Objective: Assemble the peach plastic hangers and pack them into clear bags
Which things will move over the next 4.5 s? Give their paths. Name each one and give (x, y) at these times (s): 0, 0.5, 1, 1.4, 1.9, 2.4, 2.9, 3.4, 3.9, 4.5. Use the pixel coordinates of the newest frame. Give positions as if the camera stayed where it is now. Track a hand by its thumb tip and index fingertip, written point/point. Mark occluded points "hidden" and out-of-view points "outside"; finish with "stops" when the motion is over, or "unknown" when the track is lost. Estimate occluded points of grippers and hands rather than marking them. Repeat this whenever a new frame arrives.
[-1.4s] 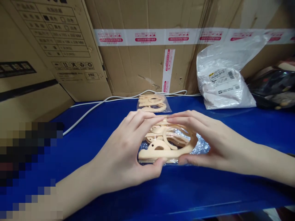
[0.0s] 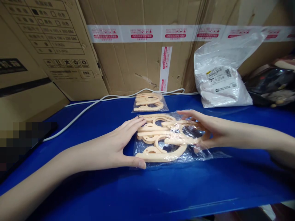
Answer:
peach folding plastic hanger: (184, 133) (179, 134) (167, 132) (160, 133) (156, 130) (155, 130) (157, 128) (157, 129) (156, 130) (160, 89)
clear plastic bag of peach hangers: (174, 139) (174, 139) (174, 139) (174, 139) (175, 137) (170, 138) (162, 135) (162, 136) (161, 138) (162, 95)
left hand: (141, 165)/(144, 119) (141, 159)/(143, 117) unknown
right hand: (194, 146)/(176, 114) (199, 142)/(182, 112) (190, 135)/(176, 112) (181, 135)/(173, 107) (188, 118)/(186, 106) (188, 109)/(180, 98) (176, 131)/(165, 114) (166, 122)/(157, 117) (152, 114)/(159, 118) (156, 74)/(162, 81)

